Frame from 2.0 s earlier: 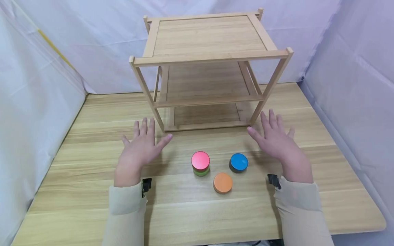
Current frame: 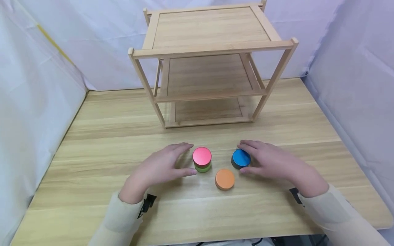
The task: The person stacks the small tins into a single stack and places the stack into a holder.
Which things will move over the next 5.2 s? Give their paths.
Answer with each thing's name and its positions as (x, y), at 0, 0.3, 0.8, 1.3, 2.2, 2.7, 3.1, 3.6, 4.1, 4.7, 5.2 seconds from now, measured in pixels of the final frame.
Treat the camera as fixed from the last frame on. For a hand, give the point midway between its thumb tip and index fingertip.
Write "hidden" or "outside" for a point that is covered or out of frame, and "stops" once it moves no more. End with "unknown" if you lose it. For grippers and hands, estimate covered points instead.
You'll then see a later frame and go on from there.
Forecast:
blue round tin: (241, 159) (241, 159) (241, 159) (239, 155) (225, 148) (210, 147) (205, 151) (205, 152) (205, 147) stops
left hand: (195, 160) (195, 160) (196, 158) (197, 159) (201, 159) (204, 161) (205, 165) (206, 165) (206, 161) stops
right hand: (240, 159) (241, 159) (241, 161) (240, 157) (226, 151) (210, 151) (205, 154) (205, 156) (208, 148) (217, 148) (210, 152)

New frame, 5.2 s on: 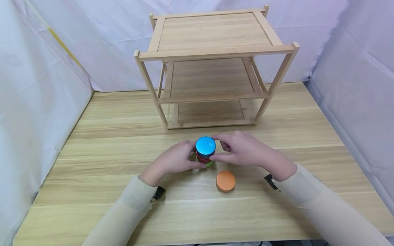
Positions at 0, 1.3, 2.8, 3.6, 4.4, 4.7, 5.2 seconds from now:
orange round tin: (225, 181) (225, 181) (226, 182) (228, 164) (213, 138) (206, 140) (205, 142)
left hand: (207, 159) (208, 150) (209, 150) (208, 149) (204, 147) stops
right hand: (211, 153) (226, 178) (226, 186) (229, 168) (214, 143) (208, 144) (207, 146)

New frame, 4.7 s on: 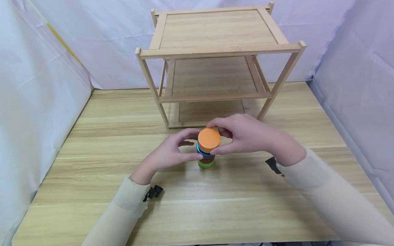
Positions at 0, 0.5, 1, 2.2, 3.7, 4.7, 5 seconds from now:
blue round tin: (205, 151) (205, 151) (205, 151) (205, 151) (205, 151) (213, 151) (215, 149)
left hand: (204, 146) (204, 148) (203, 148) (199, 147) (197, 147) stops
right hand: (211, 144) (209, 147) (209, 147) (214, 151) (206, 163) (208, 161) (211, 158)

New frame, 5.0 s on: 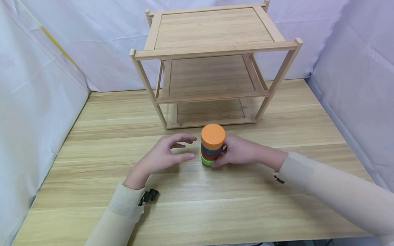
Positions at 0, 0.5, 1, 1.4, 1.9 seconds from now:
blue round tin: (211, 150) (214, 144) (215, 137) (214, 128) (216, 110)
orange round tin: (213, 136) (217, 128) (216, 119) (215, 107) (217, 84)
red round tin: (209, 156) (213, 150) (214, 146) (213, 138) (215, 123)
green round tin: (207, 162) (211, 156) (211, 153) (209, 146) (212, 133)
left hand: (195, 148) (196, 148) (202, 144) (209, 140) (213, 128)
right hand: (209, 159) (217, 155) (217, 150) (214, 143) (215, 131)

